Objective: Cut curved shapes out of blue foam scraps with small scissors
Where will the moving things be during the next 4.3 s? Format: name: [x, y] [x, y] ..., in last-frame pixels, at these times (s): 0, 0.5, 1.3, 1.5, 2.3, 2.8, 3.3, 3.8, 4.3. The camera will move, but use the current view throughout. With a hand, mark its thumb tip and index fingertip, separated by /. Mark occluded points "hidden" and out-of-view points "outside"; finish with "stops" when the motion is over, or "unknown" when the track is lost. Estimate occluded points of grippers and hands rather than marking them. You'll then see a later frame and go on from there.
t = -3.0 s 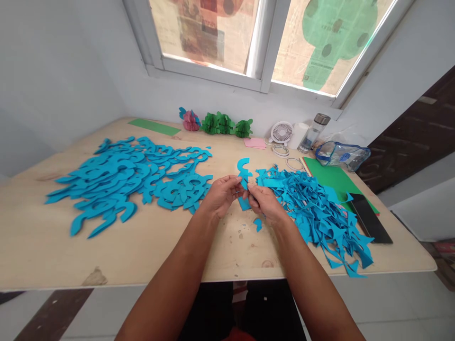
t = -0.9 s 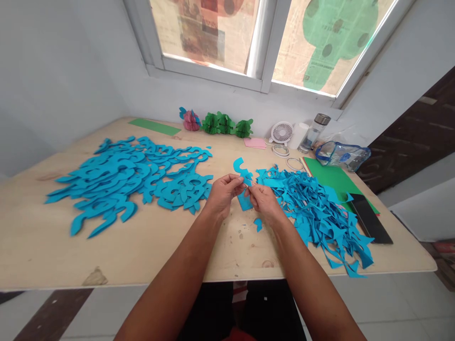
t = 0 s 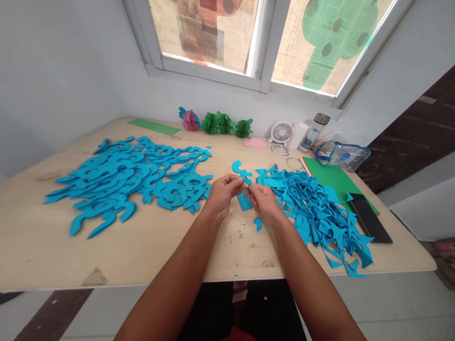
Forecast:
small dark scissors: [248, 189] [248, 190] [261, 185] [264, 185] [266, 188] [264, 189] [265, 188] [271, 186] [260, 188]
curved blue foam cutout: [242, 173] [243, 173] [218, 170] hidden hidden hidden hidden hidden hidden
rectangular blue foam strip: [245, 201] [245, 201] [245, 201] [245, 201] [257, 191] [261, 192] [262, 187] [264, 181] [270, 180]
left hand: [245, 180]/[241, 182] [245, 180]/[242, 182] [220, 179]/[219, 179] [217, 178]/[217, 173] [249, 199]/[252, 196] [251, 197]/[244, 197] unknown
right hand: [247, 183]/[246, 195] [247, 184]/[247, 195] [261, 172]/[257, 186] [265, 171]/[260, 185] [268, 172]/[261, 184] [266, 173]/[262, 187] [267, 173]/[262, 185] [276, 171]/[268, 183] [256, 176]/[254, 188]

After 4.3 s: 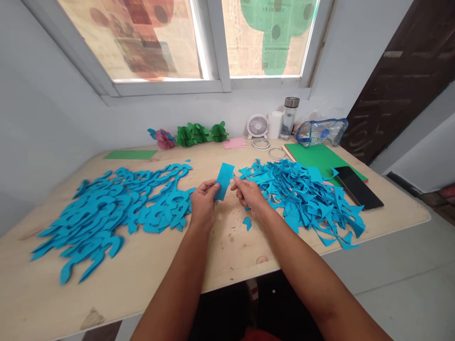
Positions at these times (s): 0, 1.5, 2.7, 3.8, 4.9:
small dark scissors: [239, 188] [235, 191] [231, 192] stops
rectangular blue foam strip: [224, 181] [203, 181] [195, 182] [193, 182] [189, 184]
right hand: [232, 176]/[233, 189] [228, 177]/[228, 192] [224, 180]/[225, 195] [224, 180]/[227, 194] [222, 182]/[228, 198]

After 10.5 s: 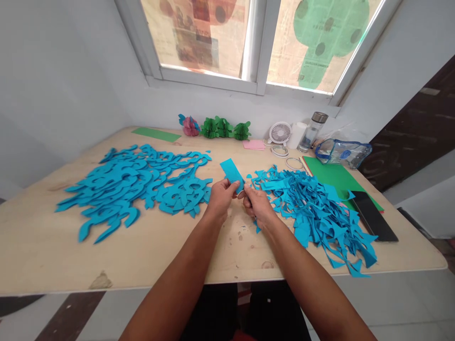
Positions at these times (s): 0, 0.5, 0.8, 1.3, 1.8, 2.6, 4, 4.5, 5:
right hand: [243, 183]/[242, 196] [242, 183]/[242, 198] [244, 182]/[242, 196] [242, 183]/[242, 198] [243, 183]/[244, 198] [241, 184]/[241, 199] [242, 183]/[246, 200] [245, 181]/[251, 200] [245, 182]/[246, 198]

